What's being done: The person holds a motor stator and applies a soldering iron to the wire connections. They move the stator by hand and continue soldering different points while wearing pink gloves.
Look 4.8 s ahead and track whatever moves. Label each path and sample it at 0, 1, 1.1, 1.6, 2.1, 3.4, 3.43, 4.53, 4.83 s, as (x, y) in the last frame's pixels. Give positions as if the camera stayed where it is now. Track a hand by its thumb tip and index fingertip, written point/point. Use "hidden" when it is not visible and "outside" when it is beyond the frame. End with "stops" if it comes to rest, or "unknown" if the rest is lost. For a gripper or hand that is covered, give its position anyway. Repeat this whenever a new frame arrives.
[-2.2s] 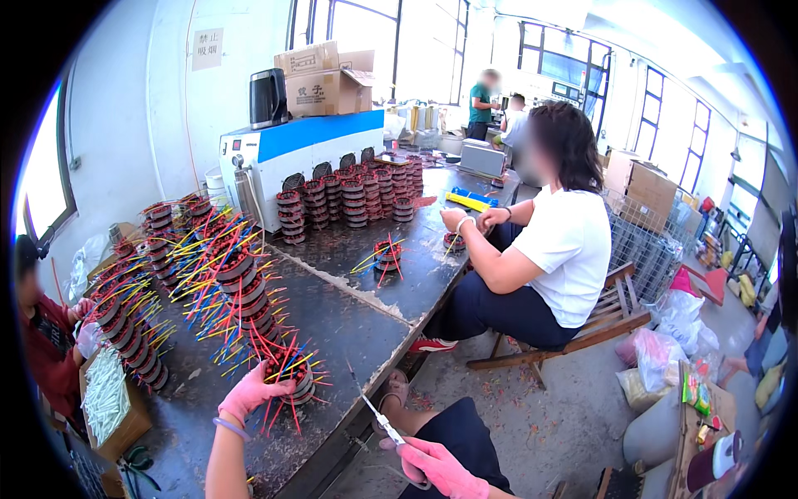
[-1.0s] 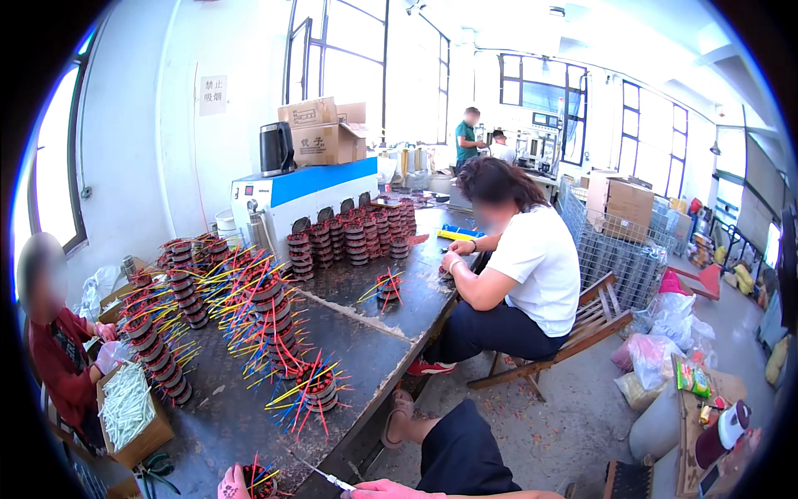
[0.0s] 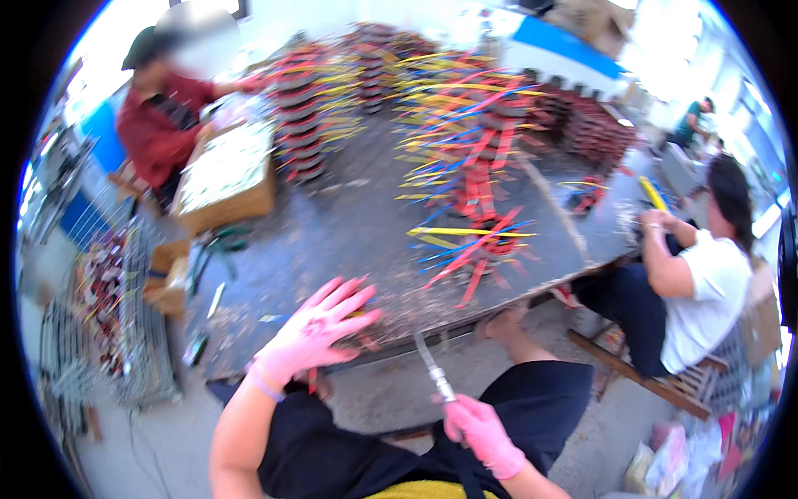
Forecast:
white-handled soldering torch: (440, 380) (433, 377) (434, 372) (424, 369) (421, 376) (426, 403) (427, 403) (416, 401) (415, 399)
motor stator with colored wires: (343, 332) (348, 325) (346, 322) (336, 309) stops
left hand: (353, 356)/(377, 311) (355, 353)/(354, 333) (356, 355)/(353, 334) (359, 358)/(357, 345) (327, 353)/(312, 283) (344, 342)/(325, 279) stops
right hand: (449, 403)/(432, 400) (439, 393)/(420, 388) (440, 390)/(420, 385) (429, 387)/(411, 383) (425, 393)/(406, 392) (434, 425)/(422, 421) (434, 424)/(422, 420) (424, 421)/(411, 419) (425, 420)/(410, 417)

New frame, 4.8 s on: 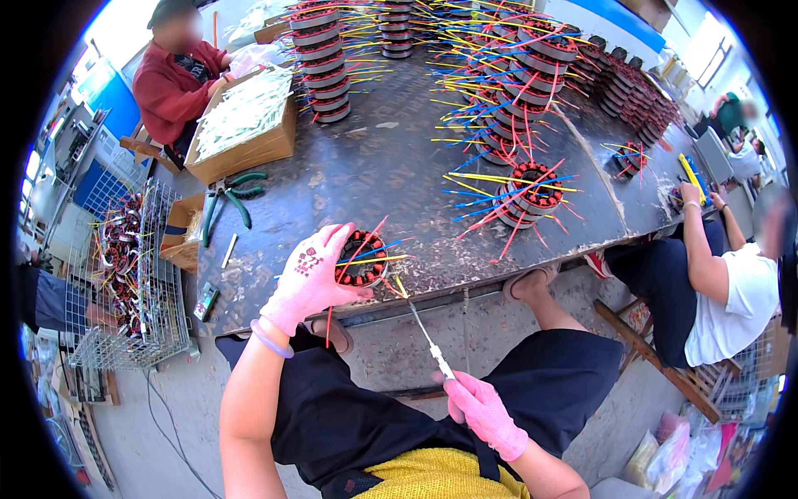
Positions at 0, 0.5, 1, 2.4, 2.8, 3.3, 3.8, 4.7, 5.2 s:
right hand: (449, 384)/(433, 378) (454, 381)/(439, 380) (455, 371)/(457, 392) (455, 379)/(439, 375) (449, 383)/(433, 378) (448, 385)/(433, 381) unknown

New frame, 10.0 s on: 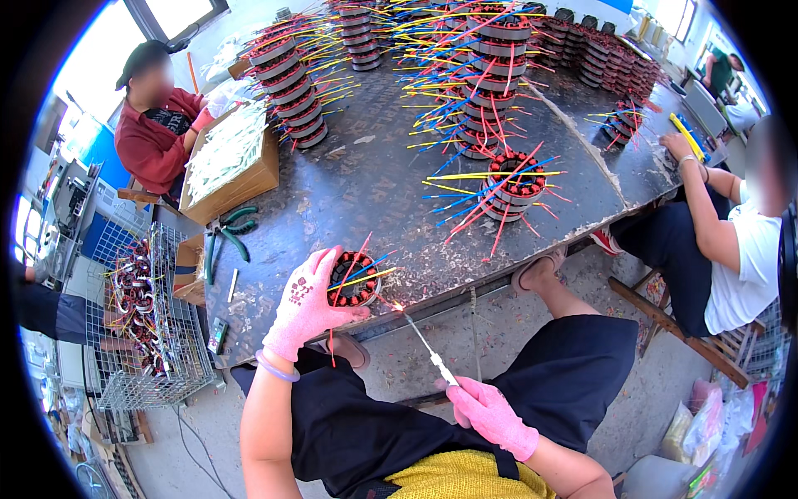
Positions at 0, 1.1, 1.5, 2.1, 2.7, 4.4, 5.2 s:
left hand: (362, 313)/(338, 247) (358, 327)/(355, 255) stops

